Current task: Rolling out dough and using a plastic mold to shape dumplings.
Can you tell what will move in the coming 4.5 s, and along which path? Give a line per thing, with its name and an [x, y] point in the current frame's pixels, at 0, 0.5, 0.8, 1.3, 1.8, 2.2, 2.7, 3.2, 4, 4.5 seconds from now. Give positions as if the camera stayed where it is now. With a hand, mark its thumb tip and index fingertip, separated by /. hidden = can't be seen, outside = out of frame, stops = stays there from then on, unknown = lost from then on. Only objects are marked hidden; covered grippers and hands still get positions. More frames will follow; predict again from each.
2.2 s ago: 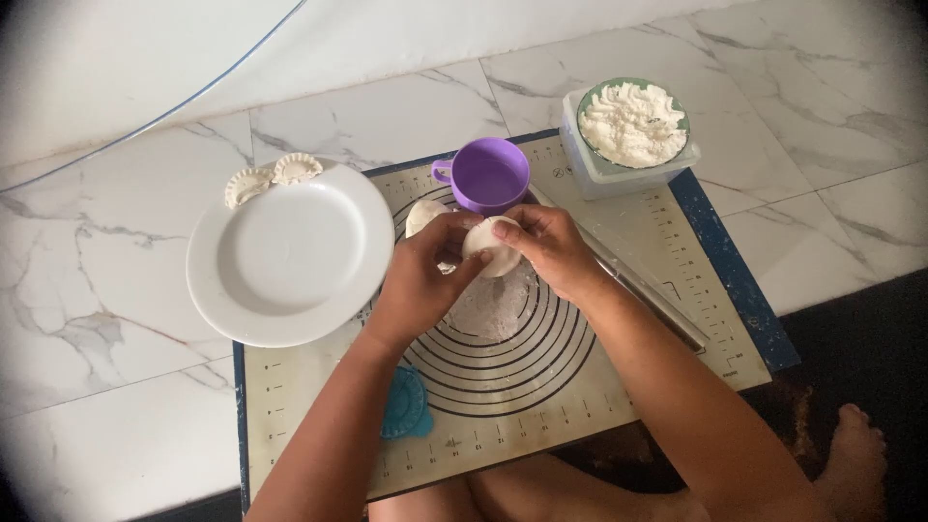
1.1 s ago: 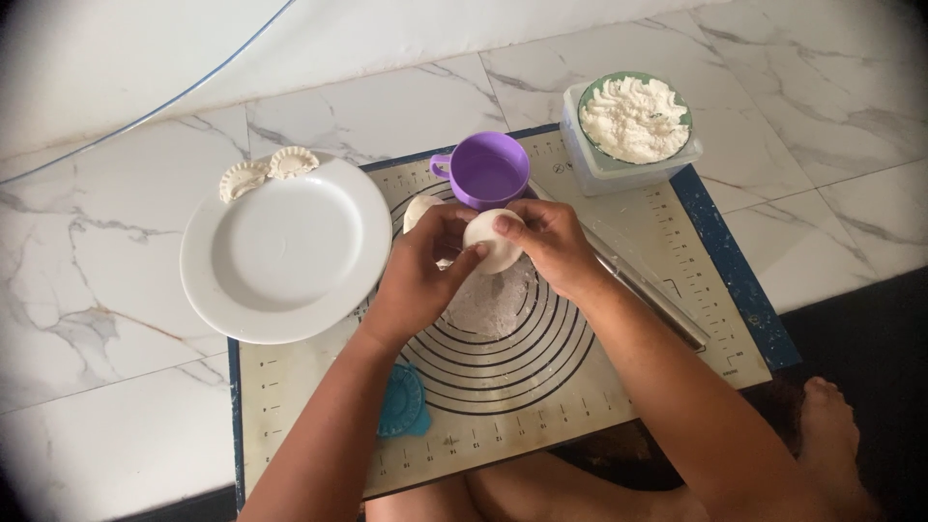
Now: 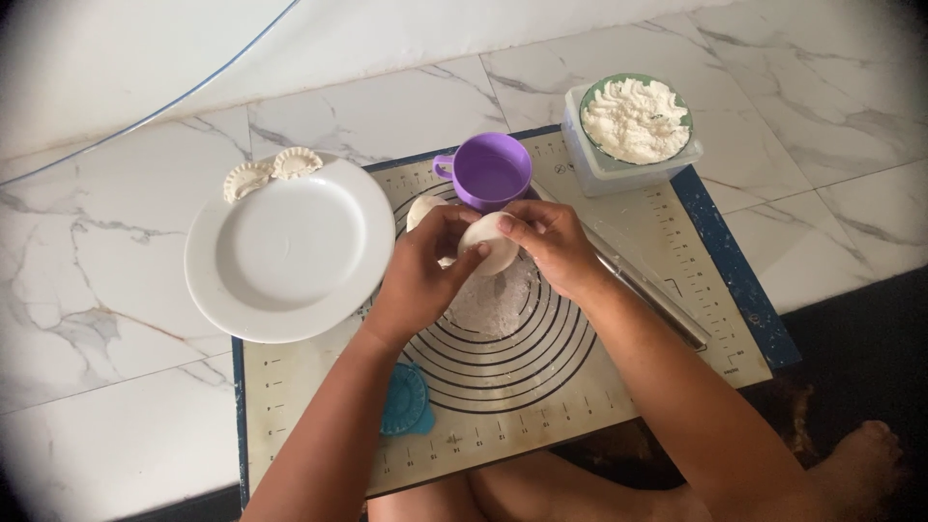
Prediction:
round flat dough disc: [489, 244] [486, 250] [488, 250] [486, 249] [489, 244] [489, 247] [489, 222] [505, 223] [511, 217] [503, 215]
left hand: [486, 250]/[476, 218] [480, 251]/[473, 210] [479, 255]/[471, 217] [481, 257]/[473, 223] [484, 259]/[458, 198] [484, 256]/[475, 221] [454, 216]/[447, 196] [433, 206]/[435, 194] [435, 208]/[438, 195] [479, 232]/[458, 198]
right hand: [496, 221]/[497, 230] [491, 229]/[495, 235] [489, 229]/[492, 238] [487, 229]/[487, 235] [493, 227]/[496, 236] [488, 228]/[489, 236] [487, 236]/[481, 219] [500, 227]/[495, 212] [516, 203]/[510, 205] [510, 208]/[501, 212]

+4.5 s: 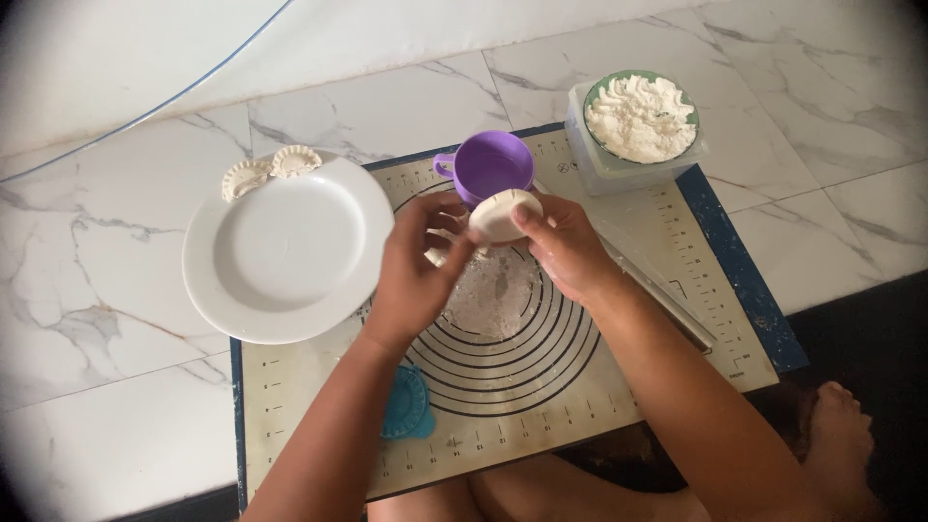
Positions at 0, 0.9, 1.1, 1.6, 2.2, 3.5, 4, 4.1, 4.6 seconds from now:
round flat dough disc: [505, 216] [492, 228] [494, 234] [491, 228] [497, 228] [489, 232] [494, 236] [495, 242] [493, 243]
left hand: [480, 234]/[458, 199] [488, 249]/[472, 228] [484, 248]/[473, 228] [489, 253]/[466, 206] [484, 253]/[463, 204] [485, 246]/[463, 206] [489, 259]/[464, 210] [489, 264]/[468, 217] [479, 246]/[460, 204]
right hand: [512, 208]/[502, 213] [504, 221]/[503, 213] [495, 228]/[498, 221] [495, 222]/[496, 213] [501, 223]/[499, 211] [507, 214]/[502, 229] [506, 222]/[501, 223] [500, 222]/[488, 217] [495, 229]/[490, 222]

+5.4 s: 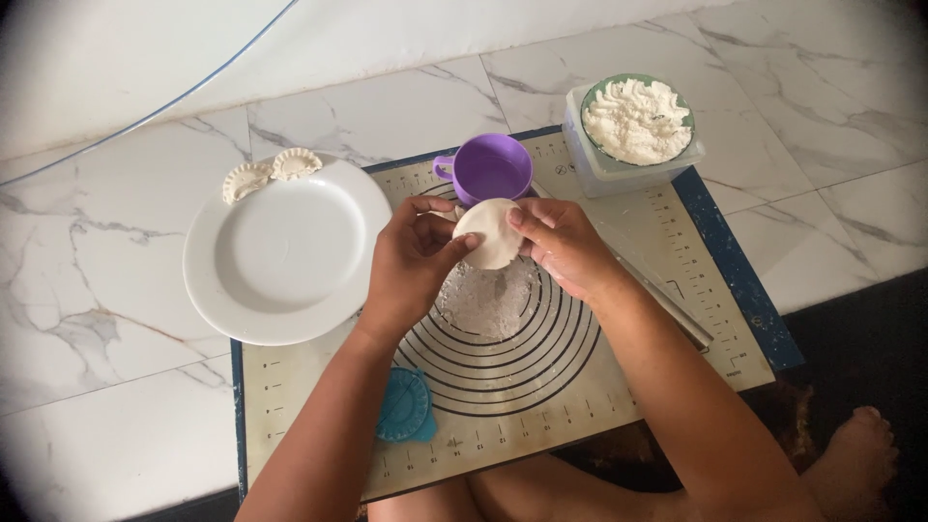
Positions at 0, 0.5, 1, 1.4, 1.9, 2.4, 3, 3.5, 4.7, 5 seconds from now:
round flat dough disc: [490, 233] [493, 238] [502, 231] [526, 216] [530, 218] [545, 198] [529, 221] [522, 338] [521, 356] [522, 338]
blue plastic dumpling mold: [402, 405] [402, 405] [402, 405] [402, 405] [396, 408] [491, 259] [480, 248] [481, 256] [389, 231] [388, 258]
left hand: [475, 241]/[451, 209] [477, 243]/[451, 205] [452, 218]/[437, 191] [345, 239]/[341, 216] [379, 386]/[362, 380] [465, 260]/[470, 263] [463, 268]/[478, 258] [467, 276]/[486, 264] [405, 249]/[424, 226] [388, 245]/[421, 229]
right hand: [508, 212]/[500, 218] [500, 236]/[503, 221] [504, 225]/[505, 200] [530, 210]/[525, 179] [536, 201]/[527, 189] [574, 172]/[560, 157] [546, 215]/[538, 178] [503, 238]/[504, 229] [525, 351]/[520, 326] [608, 276]/[627, 242]

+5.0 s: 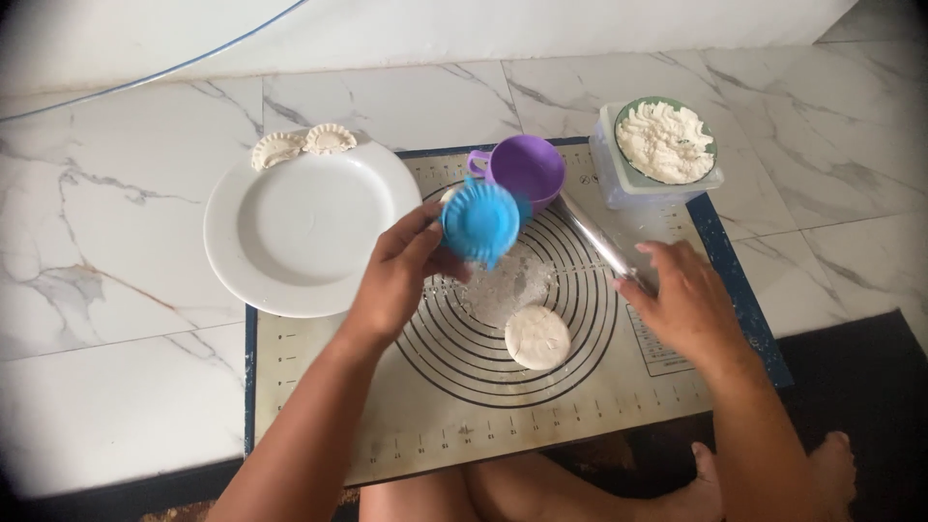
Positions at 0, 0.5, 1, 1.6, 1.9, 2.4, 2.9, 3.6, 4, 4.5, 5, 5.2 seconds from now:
blue plastic dumpling mold: [480, 222] [403, 365] stops
steel rolling pin: [624, 271] [638, 270] [532, 266] [501, 228] [500, 229] [508, 230] [512, 232] [512, 234] [512, 229] [533, 284] [542, 298] [547, 299]
left hand: [432, 222]/[460, 212] [330, 342]/[341, 344] [517, 270]/[512, 240] [473, 237]/[463, 214] [467, 236]/[463, 214] [475, 241]/[471, 218] [478, 243]/[476, 220] [469, 230]/[482, 219] [472, 237]/[478, 213] [524, 293]/[505, 275] [528, 299]/[511, 275] [525, 304]/[523, 263]
right hand: [623, 279]/[641, 249] [675, 315]/[667, 287] [585, 273]/[567, 255] [539, 226]/[526, 207] [534, 227]/[524, 210] [537, 210]/[530, 209] [541, 210]/[536, 215] [581, 204]/[563, 200] [570, 214]/[565, 211] [599, 287]/[590, 262] [598, 300]/[597, 289] [589, 281]/[586, 270]

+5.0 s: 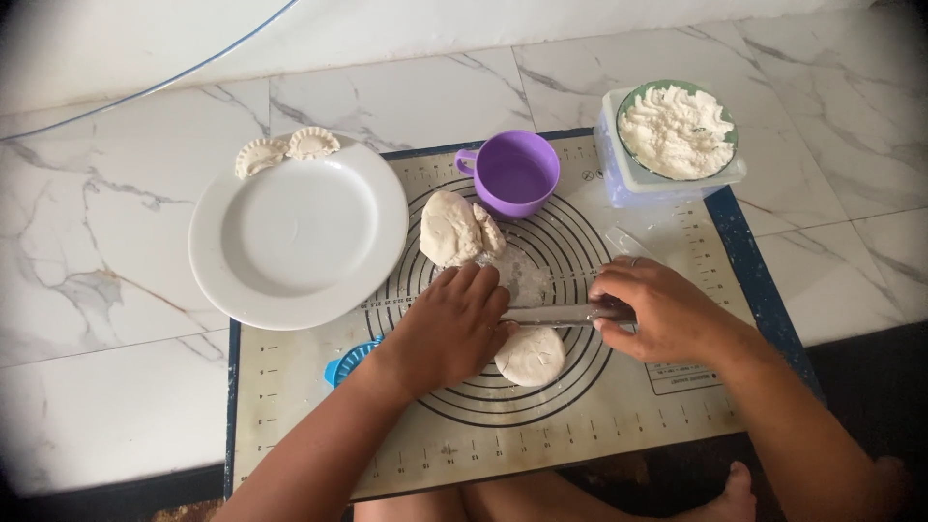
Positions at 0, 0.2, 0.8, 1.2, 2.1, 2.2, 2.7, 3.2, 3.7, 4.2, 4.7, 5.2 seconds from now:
steel rolling pin: [539, 315] [545, 317] [569, 354] [557, 372] [558, 358] [559, 365] [548, 360] [542, 343] [556, 395] [543, 346] [542, 353] [550, 399]
left hand: [513, 324]/[498, 295] [510, 330]/[511, 283] [520, 427]/[527, 346] [497, 403]/[517, 356] [512, 410]/[521, 331] [514, 428]/[525, 350] [501, 378]/[508, 340] [506, 365]/[515, 311] [523, 485]/[526, 406] [498, 366]/[500, 332] [508, 388]/[506, 320] [516, 489]/[522, 410]
right hand: [597, 321]/[597, 308] [585, 301]/[585, 287] [586, 364]/[572, 319] [592, 383]/[585, 352] [568, 358]/[553, 308] [568, 374]/[558, 326] [583, 369]/[562, 346] [547, 323]/[539, 283] [571, 421]/[556, 371] [572, 358]/[553, 335] [547, 341]/[545, 286] [571, 423]/[547, 377]

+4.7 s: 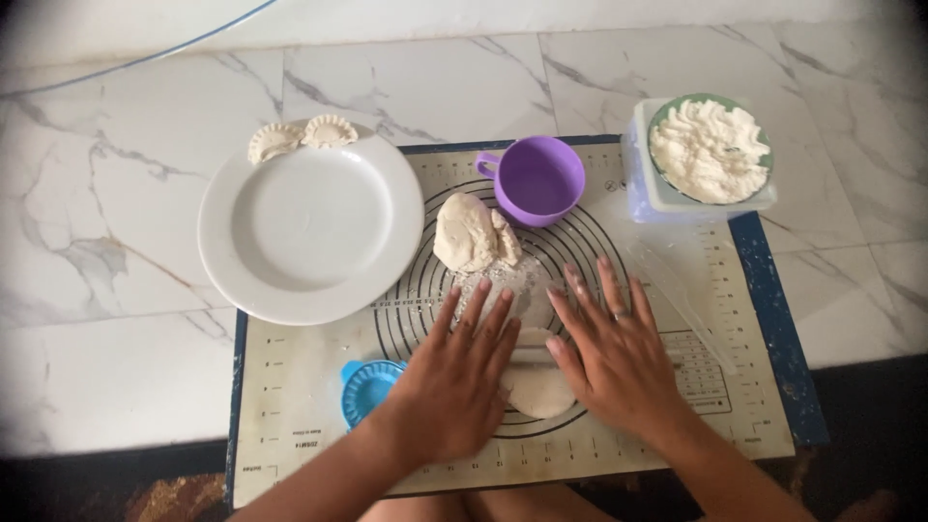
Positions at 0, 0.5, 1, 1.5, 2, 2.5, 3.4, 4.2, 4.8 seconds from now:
blue plastic dumpling mold: [373, 393] [373, 393] [373, 393] [416, 403] [415, 385] stops
steel rolling pin: [547, 357] [551, 403] [608, 342] [643, 314] [573, 269] [565, 266] [561, 255] [554, 249] [562, 259]
left hand: [509, 391]/[512, 320] [509, 491]/[522, 413] [394, 424]/[358, 386] [415, 380]/[404, 345] [525, 276]/[533, 250] [517, 274]/[519, 261] [509, 263]/[512, 243] [481, 230]/[486, 227] [472, 210]/[474, 203]
right hand: [552, 344]/[555, 287] [570, 428]/[549, 380] [639, 383]/[637, 353] [668, 357]/[673, 319] [567, 278]/[573, 257] [564, 279]/[573, 257] [563, 258]/[562, 240] [559, 261]/[549, 233] [569, 255]/[570, 245]

